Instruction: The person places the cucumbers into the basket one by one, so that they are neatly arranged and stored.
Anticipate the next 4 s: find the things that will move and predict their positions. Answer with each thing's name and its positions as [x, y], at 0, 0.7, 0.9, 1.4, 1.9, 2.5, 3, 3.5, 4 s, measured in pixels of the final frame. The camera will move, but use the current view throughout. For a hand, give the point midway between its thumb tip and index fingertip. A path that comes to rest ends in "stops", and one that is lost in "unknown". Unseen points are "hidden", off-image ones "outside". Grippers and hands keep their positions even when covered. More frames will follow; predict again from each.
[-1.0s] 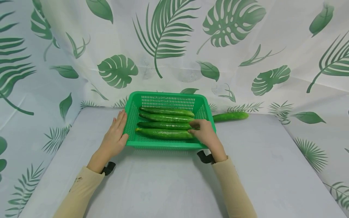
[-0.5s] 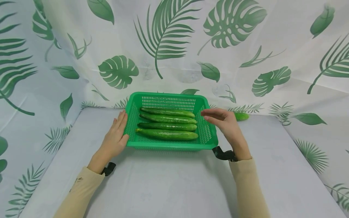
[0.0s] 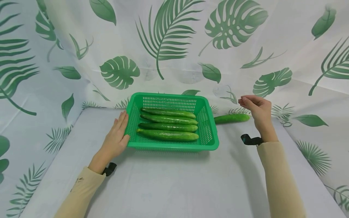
long green cucumber: [227, 119] [227, 119] [227, 119] [229, 123] [229, 125] [230, 125] [235, 125] [245, 123] [255, 106]
right hand: [247, 99] [247, 118] [247, 119] [249, 129] [248, 133] [247, 134] [257, 132] [271, 129] [284, 115]

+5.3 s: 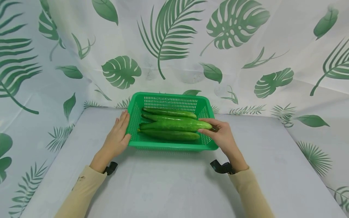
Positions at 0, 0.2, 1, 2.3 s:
long green cucumber: [176, 125] [174, 131] [170, 138] [171, 142]
right hand: [205, 124] [200, 129] [195, 137] [196, 137]

